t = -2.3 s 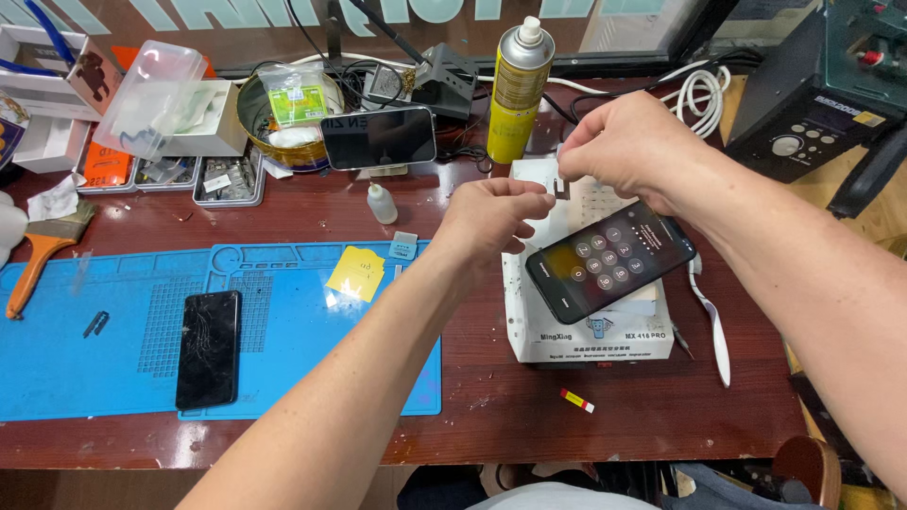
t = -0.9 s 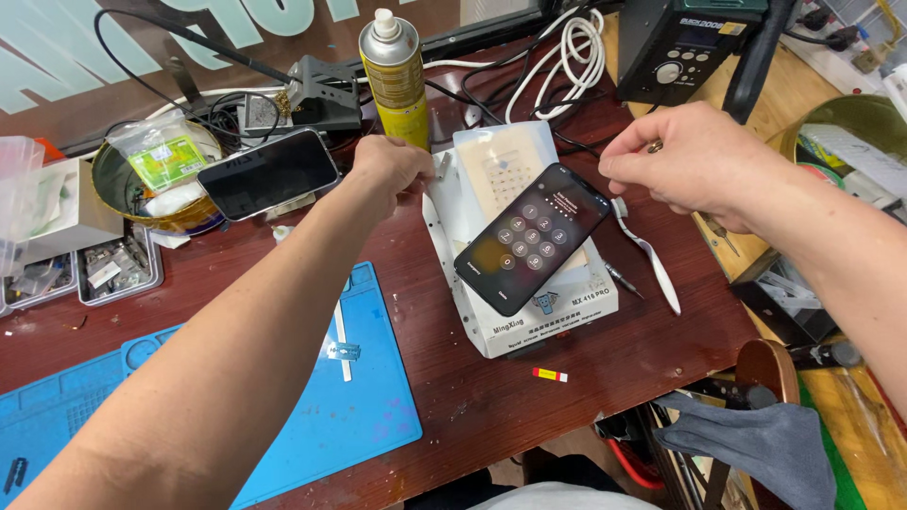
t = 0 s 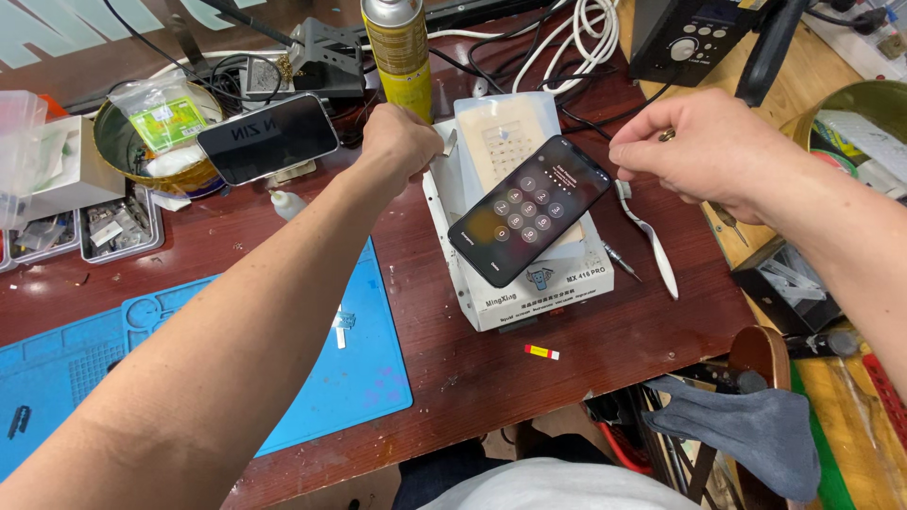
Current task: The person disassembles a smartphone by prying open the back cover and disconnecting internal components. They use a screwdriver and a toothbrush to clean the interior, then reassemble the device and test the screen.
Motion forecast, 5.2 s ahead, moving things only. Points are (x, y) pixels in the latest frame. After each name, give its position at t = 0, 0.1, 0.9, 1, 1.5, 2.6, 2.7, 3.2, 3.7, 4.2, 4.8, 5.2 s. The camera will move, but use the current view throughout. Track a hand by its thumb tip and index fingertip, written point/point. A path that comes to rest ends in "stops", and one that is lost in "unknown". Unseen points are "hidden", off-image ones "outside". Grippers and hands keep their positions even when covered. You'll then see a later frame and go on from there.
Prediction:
black smartphone with passcode screen: (529, 210) (529, 210) (534, 213) (529, 217) (556, 224) (525, 212) (526, 212) (535, 208) (547, 213) (554, 213) stops
gold precision screwdriver: (703, 188) (706, 190) (646, 161) (639, 165) hidden hidden hidden (632, 166) (640, 174) (678, 237) (676, 224) (673, 214)
left hand: (438, 144)/(434, 145) (434, 145)/(438, 144) (506, 272)/(453, 214) (529, 292)/(469, 215) (567, 298)/(519, 232) (528, 289)/(475, 221) (529, 288)/(476, 220) (528, 278)/(504, 232) (534, 278)/(507, 230) (532, 282)/(516, 221) (535, 279)/(514, 212) (534, 277)/(512, 222)
right hand: (620, 154)/(615, 159) (624, 155)/(618, 160) (602, 169)/(603, 163) (596, 166)/(597, 168) (593, 126)/(595, 163) (571, 138)/(585, 164) (580, 143)/(594, 167) (591, 167)/(602, 169) (596, 175)/(599, 178) (596, 178)/(591, 181) (600, 163)/(612, 175) (598, 162)/(607, 174)

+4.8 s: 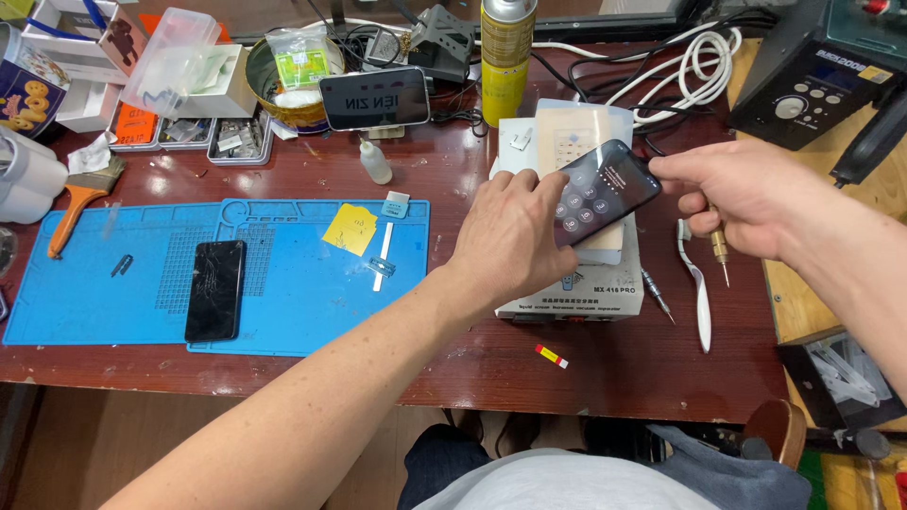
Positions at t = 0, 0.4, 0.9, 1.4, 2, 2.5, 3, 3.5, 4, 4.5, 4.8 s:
black smartphone with passcode screen: (595, 193) (594, 191) (595, 191) (586, 203) (577, 200) (572, 190) (571, 180) (568, 187) (564, 185) (556, 182) (554, 184)
gold precision screwdriver: (717, 238) (717, 227) (734, 239) (713, 150) (691, 109) (723, 190) (679, 165) (657, 180) (653, 180) (616, 151) (615, 149)
left hand: (559, 250)/(557, 183) (558, 248)/(551, 192) (561, 247)/(546, 199) (553, 211)/(545, 145) (543, 177)/(547, 176) (537, 162)/(547, 156) (534, 149)/(547, 147) (540, 140)/(548, 152) (529, 118)/(543, 151) (529, 133)/(544, 138) (524, 169)/(546, 136)
right hand: (655, 163)/(664, 176) (653, 161)/(660, 175) (659, 190)/(657, 181) (651, 172)/(658, 144) (629, 128)/(639, 112) (752, 126)/(727, 136) (669, 152)/(675, 125) (650, 166)/(652, 140) (648, 174)/(648, 140) (605, 153)/(605, 120) (605, 148)/(606, 117)

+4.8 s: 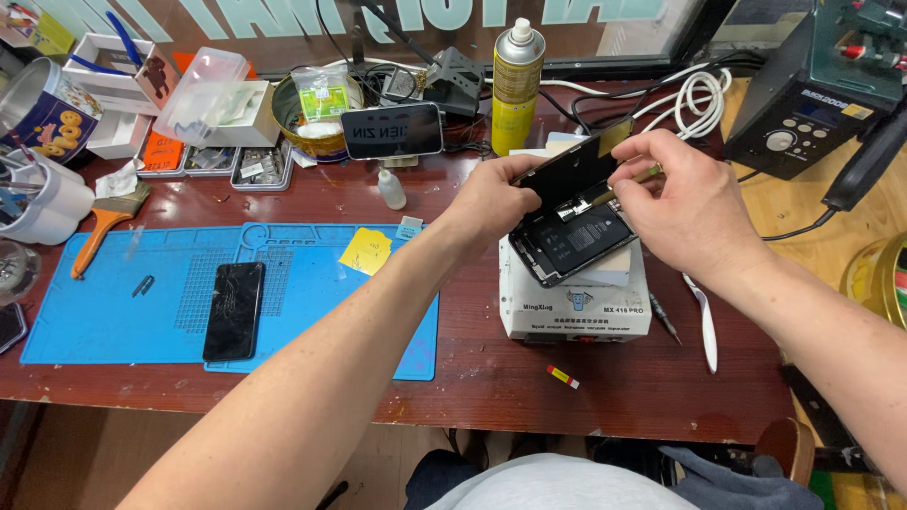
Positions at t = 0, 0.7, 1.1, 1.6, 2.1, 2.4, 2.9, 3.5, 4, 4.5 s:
gold precision screwdriver: (629, 184) (624, 185) (622, 187) (592, 194) (609, 178) (607, 177) (613, 177) (615, 107) (598, 99) (623, 174)
left hand: (541, 201)/(561, 170) (535, 200)/(558, 167) (536, 203)/(560, 168) (556, 183)/(563, 166) (530, 155)/(548, 156) (535, 145)/(546, 135) (518, 124)/(544, 137) (522, 131)/(539, 135) stops
right hand: (620, 183)/(619, 155) (615, 184)/(619, 157) (619, 185)/(616, 155) (584, 173)/(597, 163) (587, 186)/(583, 164) (589, 187)/(581, 168) (600, 180)/(589, 168) (614, 101)/(616, 63) (594, 93)/(600, 54) (615, 167)/(610, 145)

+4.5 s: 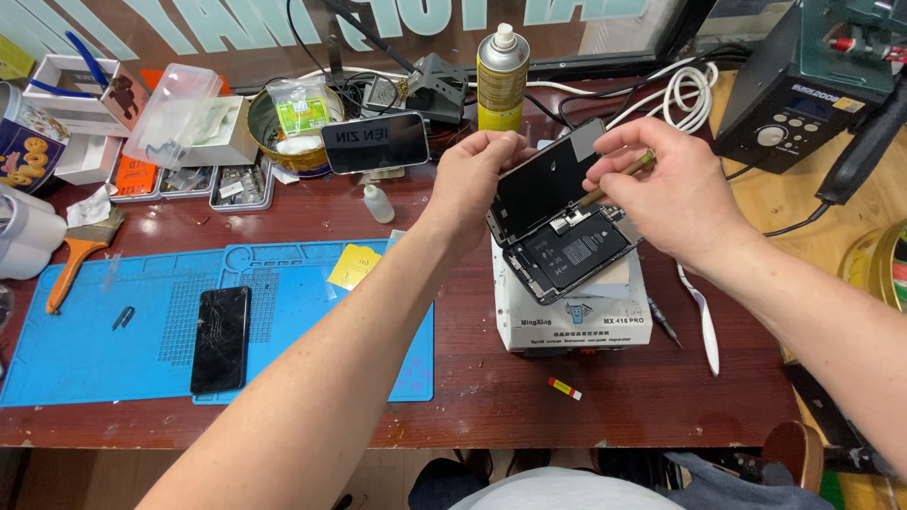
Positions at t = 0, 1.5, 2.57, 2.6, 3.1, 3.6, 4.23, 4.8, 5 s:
gold precision screwdriver: (615, 181) (587, 186) (617, 173) (621, 172) (628, 175) (622, 177) stops
right hand: (607, 175)/(601, 152) (576, 173)/(563, 163) (605, 171)/(592, 148) (608, 168)/(595, 146) (615, 173)/(609, 146) (609, 175)/(606, 150) stops

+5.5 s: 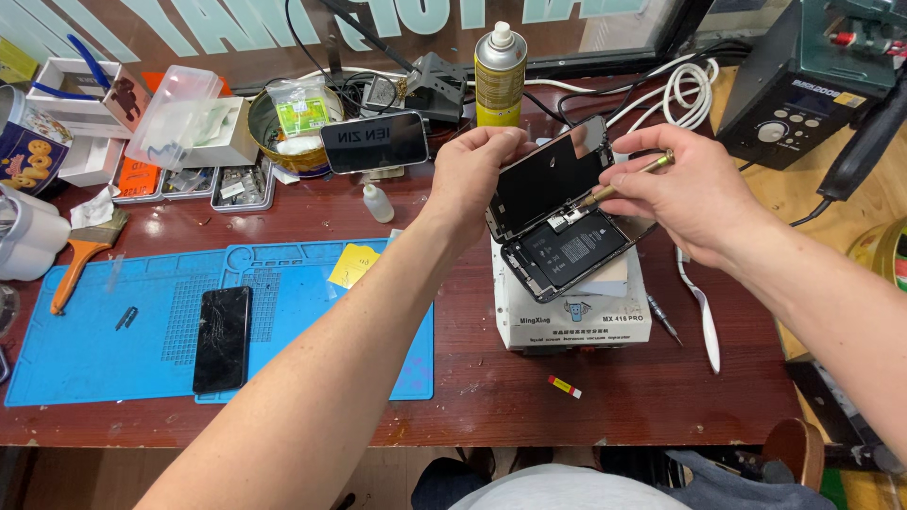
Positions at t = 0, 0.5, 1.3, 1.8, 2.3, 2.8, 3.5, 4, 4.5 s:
gold precision screwdriver: (626, 180) (605, 112) (591, 106) (636, 148) (624, 171) (600, 183) (596, 185) (598, 182) (602, 181)
right hand: (614, 176)/(612, 147) (608, 95)/(613, 68) (586, 89)/(590, 65) (622, 148)/(622, 120) (611, 169)/(608, 141) (579, 189)/(590, 161) (590, 175)/(568, 166) (590, 182)/(579, 166) (595, 182)/(571, 171)

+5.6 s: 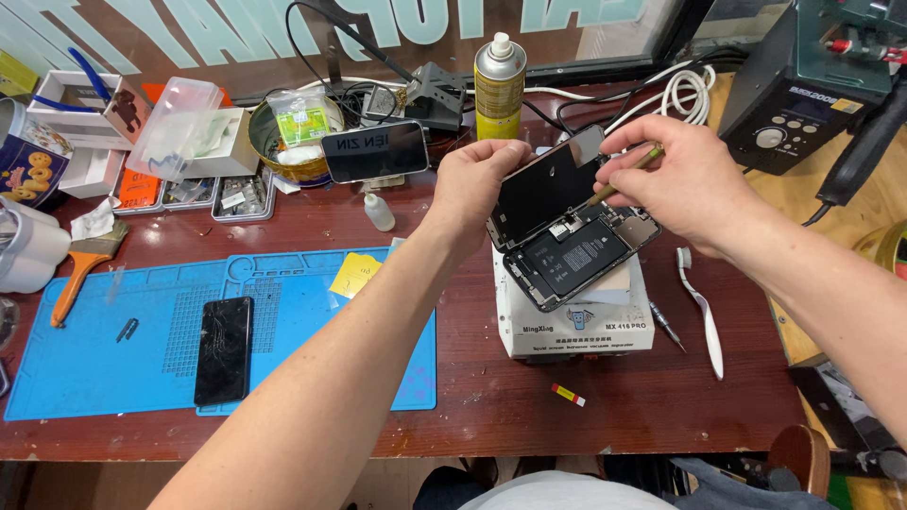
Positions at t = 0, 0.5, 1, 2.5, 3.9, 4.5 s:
gold precision screwdriver: (624, 177) (625, 179) (626, 178) (633, 179) (641, 167) (677, 171)
right hand: (610, 173)/(604, 155) (612, 174)/(605, 155) (614, 170)/(607, 153) (619, 174)/(617, 150) (634, 156)/(635, 135) (677, 127)/(662, 113)

